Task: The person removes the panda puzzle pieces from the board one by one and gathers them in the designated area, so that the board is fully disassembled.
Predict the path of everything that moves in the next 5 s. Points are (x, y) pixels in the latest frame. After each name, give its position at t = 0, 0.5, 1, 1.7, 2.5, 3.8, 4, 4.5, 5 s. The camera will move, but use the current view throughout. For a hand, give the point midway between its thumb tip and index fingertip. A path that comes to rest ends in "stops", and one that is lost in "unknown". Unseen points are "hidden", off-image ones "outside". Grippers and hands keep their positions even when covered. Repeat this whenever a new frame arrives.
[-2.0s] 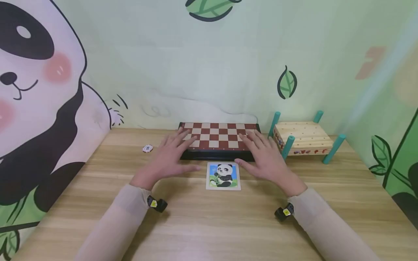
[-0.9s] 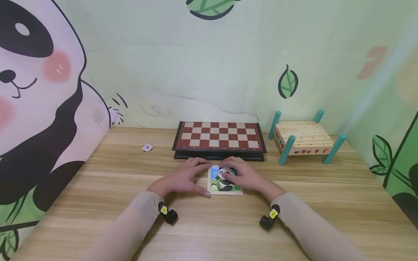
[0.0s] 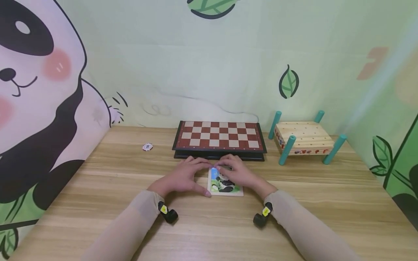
blue sky corner puzzle piece: (215, 172) (215, 172) (215, 172) (219, 174) (221, 168) (251, 170) stops
right hand: (213, 165) (213, 164) (213, 166) (214, 172) (216, 166) (244, 164) stops

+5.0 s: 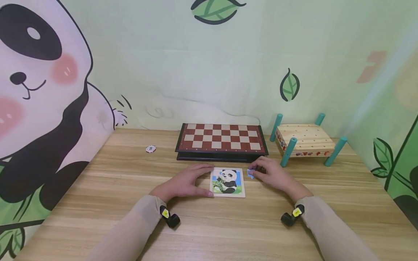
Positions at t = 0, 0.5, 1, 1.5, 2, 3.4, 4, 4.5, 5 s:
right hand: (244, 168) (244, 167) (242, 165) (221, 168) (217, 171) (217, 170) (217, 169) stops

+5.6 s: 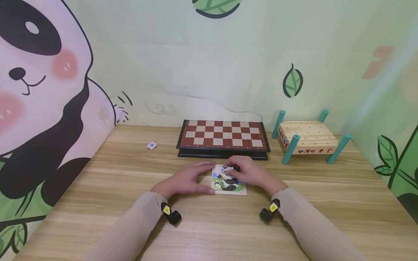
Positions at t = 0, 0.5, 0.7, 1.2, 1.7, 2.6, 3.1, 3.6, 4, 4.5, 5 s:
panda face puzzle piece: (228, 170) (228, 171) (228, 171) (229, 169) (228, 167) (231, 167) (237, 166) (250, 163) (261, 165) (265, 169) (263, 169)
right hand: (221, 167) (222, 169) (222, 169) (222, 168) (222, 165) (224, 165) (230, 164) (242, 161) (251, 162) (256, 166) (254, 166)

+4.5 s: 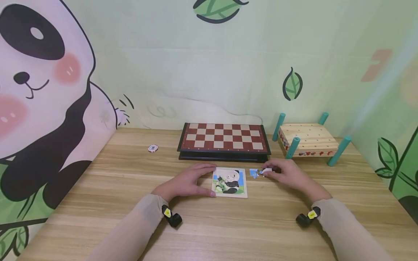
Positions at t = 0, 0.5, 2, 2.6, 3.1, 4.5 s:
right hand: (256, 168) (255, 169) (256, 169) (256, 168) (256, 168) (242, 164)

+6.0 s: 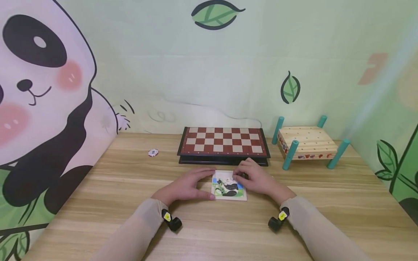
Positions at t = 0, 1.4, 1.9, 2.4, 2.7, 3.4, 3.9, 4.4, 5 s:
panda ear corner puzzle piece: (238, 175) (238, 176) (239, 175) (238, 175) (238, 175) (240, 176) (239, 174) (242, 172) (254, 170)
right hand: (229, 174) (229, 174) (229, 173) (229, 171) (229, 170) (231, 176) (231, 173) (233, 171) (244, 168)

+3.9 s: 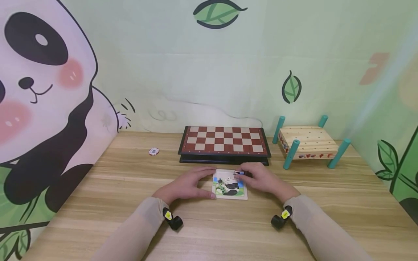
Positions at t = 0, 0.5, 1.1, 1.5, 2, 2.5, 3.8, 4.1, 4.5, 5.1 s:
panda ear corner puzzle piece: (240, 173) (243, 172) (255, 169) (271, 171) (283, 175) (281, 176) stops
right hand: (231, 173) (234, 170) (245, 168) (260, 168) (271, 171) (271, 171) (271, 171) (271, 170) (270, 170) (259, 170)

